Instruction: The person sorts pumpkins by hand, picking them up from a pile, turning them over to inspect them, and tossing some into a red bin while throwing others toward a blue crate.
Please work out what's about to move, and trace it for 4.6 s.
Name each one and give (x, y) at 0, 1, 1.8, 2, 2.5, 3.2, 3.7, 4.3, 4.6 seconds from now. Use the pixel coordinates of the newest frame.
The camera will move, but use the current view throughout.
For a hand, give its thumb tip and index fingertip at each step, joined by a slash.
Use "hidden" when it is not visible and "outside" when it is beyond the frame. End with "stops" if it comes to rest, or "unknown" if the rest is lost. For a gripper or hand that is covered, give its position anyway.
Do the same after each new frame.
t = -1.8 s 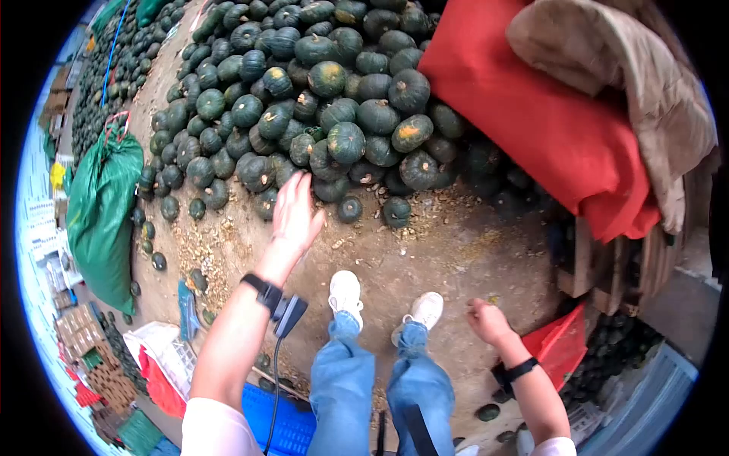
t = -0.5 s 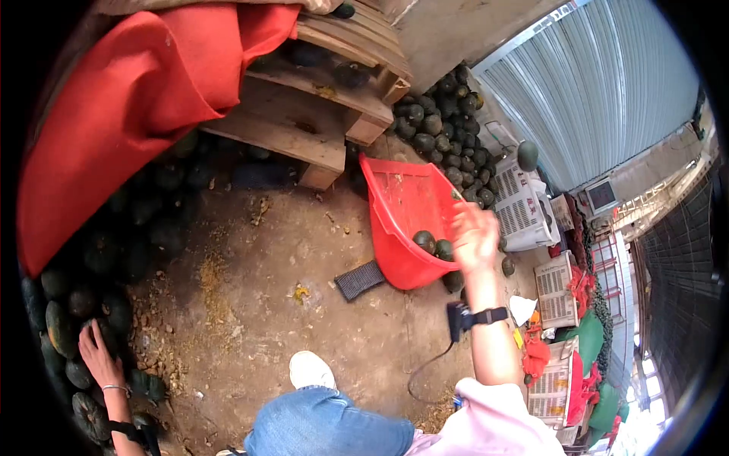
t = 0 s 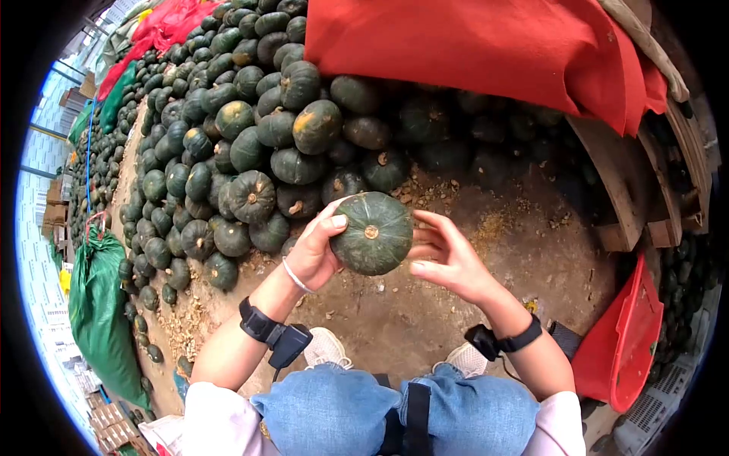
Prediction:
round dark green pumpkin: (371, 233) (333, 280) hidden hidden hidden hidden hidden hidden hidden
green pumpkin with yellow patch: (317, 127) (317, 127) (303, 139) (315, 196) (332, 255) (215, 432) (181, 389) (205, 343) (179, 329)
small dark green pumpkin: hidden hidden hidden hidden hidden (206, 432) (206, 432) (208, 428) outside
left hand: (346, 217)/(363, 198) (336, 281)/(336, 255) outside (180, 405)/(176, 402) (319, 252)/(331, 221) (212, 428)/(201, 421) (181, 388)/(171, 376) (206, 421)/(203, 430) outside
right hand: (411, 264)/(414, 219) (391, 281)/(383, 253) (326, 147)/(301, 120) (321, 175)/(322, 171) (360, 251)/(360, 206) (255, 300)/(249, 291) (177, 389)/(167, 351) (196, 340)/(198, 305) (182, 337)/(175, 302)

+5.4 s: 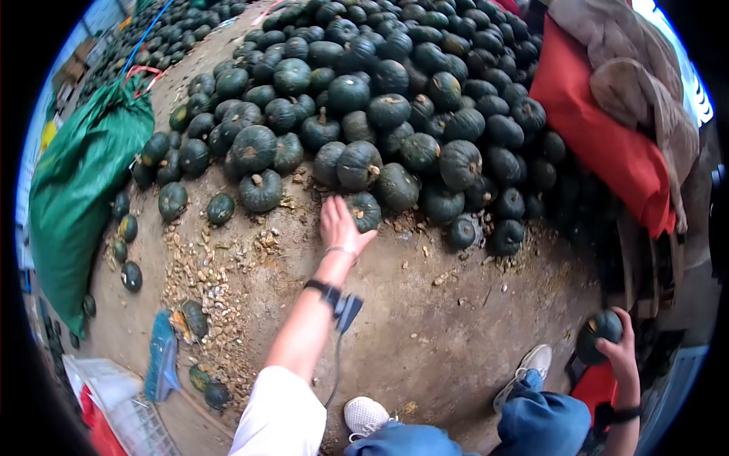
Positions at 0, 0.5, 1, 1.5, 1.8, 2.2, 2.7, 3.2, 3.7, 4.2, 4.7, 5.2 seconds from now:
red plastic bin: (595, 393) (595, 393) (595, 393) (595, 393) (595, 393) (595, 393) (595, 393) (595, 393) (595, 393) (604, 371) (605, 367) (576, 235)
green pumpkin with yellow patch: (599, 336) (566, 377) (566, 351) (662, 370) hidden hidden hidden hidden hidden hidden hidden hidden
olive green striped pumpkin: (362, 212) (380, 279) (452, 338) (550, 299) (567, 313) (543, 286) (544, 309) (544, 335) (546, 301) (516, 280) (440, 225) (474, 240)
left hand: (371, 232)/(335, 195) (349, 262)/(382, 253) (448, 312)/(460, 314) (568, 286)/(558, 280) (578, 288)/(571, 294) (557, 302)/(545, 266) (541, 323)/(557, 294) (548, 343)/(555, 313) (566, 264)/(563, 294) (539, 248)/(531, 267) (459, 195)/(460, 209) (493, 222)/(490, 232)
right hand: (599, 343)/(612, 309) (570, 379)/(579, 356) (568, 358)/(571, 333) (651, 384)/(654, 375) (586, 328)/(590, 298) (562, 282)/(557, 278) (563, 297)/(559, 300) (569, 320)/(562, 323) (606, 413)/(596, 422) (604, 403)/(608, 400) (573, 420)/(576, 417) (584, 316)/(578, 307)

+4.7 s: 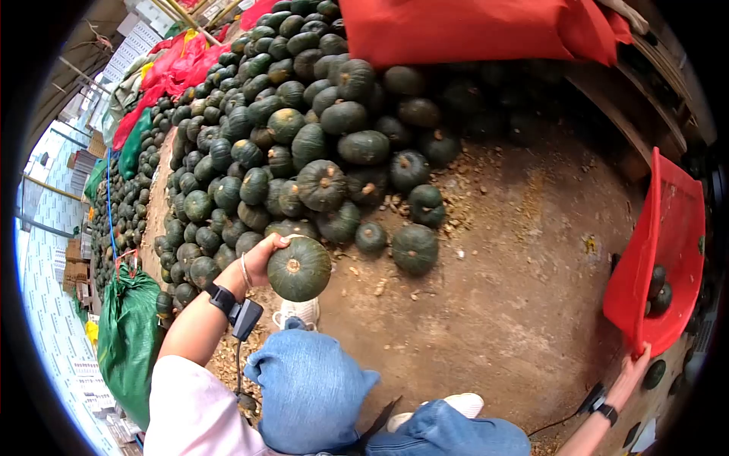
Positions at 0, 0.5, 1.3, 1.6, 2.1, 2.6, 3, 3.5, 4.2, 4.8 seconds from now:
red plastic bin: (657, 256) (494, 145) (494, 160) stops
olive green striped pumpkin: (298, 268) (338, 253) hidden hidden hidden hidden hidden hidden hidden hidden
dark green pumpkin with pale stem: (415, 249) (415, 249) (410, 274) (386, 289) (379, 298) (399, 338) (364, 328) (562, 159) stops
mottled ribbed green pumpkin: (321, 185) (321, 185) (321, 185) (321, 185) (321, 185) (321, 185) (321, 185) (319, 185) (452, 363) hidden
glossy ribbed dark green pumpkin: (338, 221) (338, 221) (338, 221) (338, 221) (338, 221) (338, 221) (338, 221) (338, 221) (336, 218) (313, 241)
left hand: (287, 240)/(311, 242) (338, 235)/(359, 237) (404, 278)/(430, 253) (380, 263)/(403, 281) (369, 275)/(386, 285) (363, 340)/(395, 310) (340, 284)/(347, 282) (313, 208)/(316, 176) (325, 238)/(338, 204) (307, 228)/(336, 228)
right hand: (640, 347)/(644, 339) (534, 263)/(531, 247) unknown

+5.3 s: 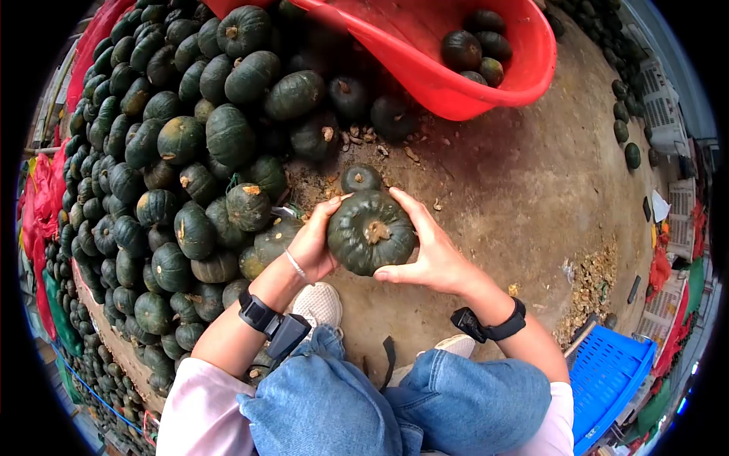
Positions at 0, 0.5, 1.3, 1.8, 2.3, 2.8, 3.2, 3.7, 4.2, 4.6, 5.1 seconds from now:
glossy ribbed dark green pumpkin: (370, 233) (391, 242) (368, 247) (379, 234) (376, 233) (379, 230) (386, 223) (385, 224) (654, 379) hidden hidden
dull green pumpkin with pale spot: (277, 243) (277, 243) (277, 243) (277, 243) (277, 243) (277, 243) (277, 243) (277, 243) (289, 244) (324, 247) (399, 235)
left hand: (336, 198)/(369, 201) (371, 232)/(380, 216) (348, 205)/(385, 219) (356, 200)/(390, 208) (373, 209)/(379, 202) (386, 213)/(371, 197) (383, 209)/(372, 186) (350, 190)/(383, 192) (278, 272)/(293, 225) (318, 251)/(313, 221) (359, 210)/(369, 217)
right hand: (378, 277)/(393, 192) (437, 208)/(379, 231) (376, 250)/(387, 203) (427, 218)/(427, 198) (404, 228)/(406, 226) (407, 236)/(410, 224) (430, 217)/(428, 215) (433, 224)/(418, 208) (654, 378)/(656, 388) (609, 330)/(612, 326) (420, 248)/(401, 210)

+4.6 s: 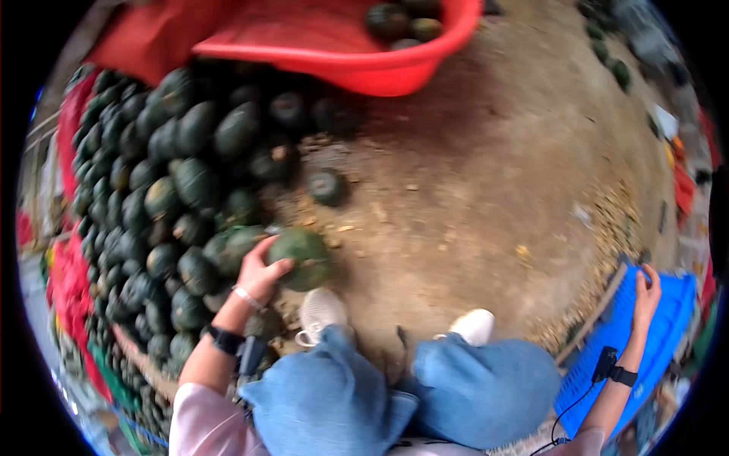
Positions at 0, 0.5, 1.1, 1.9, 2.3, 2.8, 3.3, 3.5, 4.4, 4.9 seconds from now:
dull green pumpkin with pale spot: (298, 258) (341, 233) (350, 237) (339, 267) hidden hidden hidden hidden hidden hidden
bright green striped pumpkin: (241, 209) (241, 209) (241, 209) (241, 209) (243, 205) (263, 242) (333, 232) (325, 244) (454, 150) outside
ribbed green pumpkin with scars: (196, 185) (196, 185) (196, 185) (196, 185) (196, 185) (196, 185) (196, 185) hidden hidden (251, 266)
left hand: (289, 263)/(285, 236) (301, 219)/(326, 220) (316, 244)/(322, 222) (340, 281)/(316, 230) (260, 209)/(222, 204) (209, 244)/(243, 220) (262, 221)/(302, 217) (248, 240)/(284, 219) (284, 286)/(280, 249) (272, 283)/(259, 248)
right hand: (637, 275)/(640, 270) (359, 242)/(345, 207) (362, 247)/(364, 199) (362, 259)/(359, 227) (665, 45)/(636, 30) (352, 243)/(346, 215) (310, 271)/(297, 212) (308, 250)/(299, 210) (301, 163)/(312, 150) (260, 220)/(265, 203)

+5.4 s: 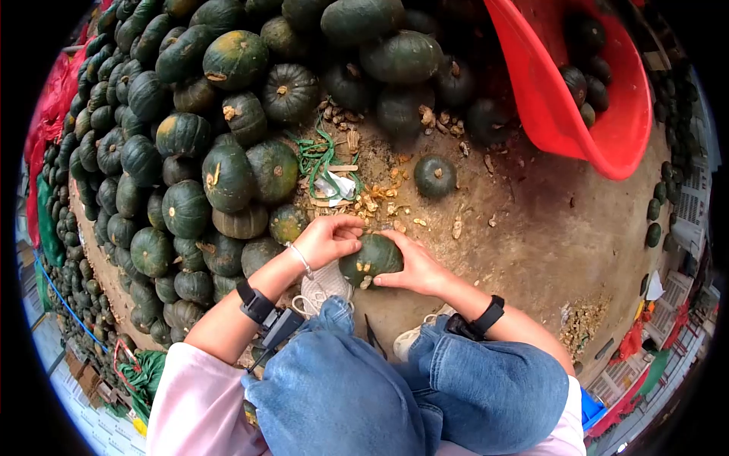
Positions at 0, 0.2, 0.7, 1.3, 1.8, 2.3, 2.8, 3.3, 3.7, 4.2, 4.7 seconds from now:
ribbed green pumpkin with scars: (370, 260) (382, 263) (705, 222) hidden hidden hidden hidden hidden hidden hidden hidden
dark green pumpkin with stub stem: (406, 112) (406, 112) (409, 102) (409, 194) (416, 212) (420, 247) (398, 255) (443, 225) (605, 55) stops
speckled dark green pumpkin: (347, 84) (347, 84) (347, 84) (347, 84) (347, 84) (347, 84) (347, 84) (347, 84) (356, 84) (328, 149) (401, 179)
left hand: (358, 245)/(362, 224) (361, 233)/(365, 214) (428, 118)/(381, 92) (386, 164)/(426, 202) (388, 177)/(416, 199) (435, 263)/(427, 205) (405, 266)/(412, 217) (403, 201)/(401, 175) (359, 81)/(344, 69) (302, 128)/(341, 114) (395, 190)/(396, 135)
right hand: (379, 282)/(384, 232) (379, 284)/(383, 237) (683, 260)/(679, 244) (464, 247)/(476, 168) (448, 236)/(446, 186) (421, 241)/(433, 205) (502, 197)/(486, 203) (462, 247)/(454, 184) (553, 200)/(501, 173) (435, 207)/(439, 159) (412, 227)/(439, 141)

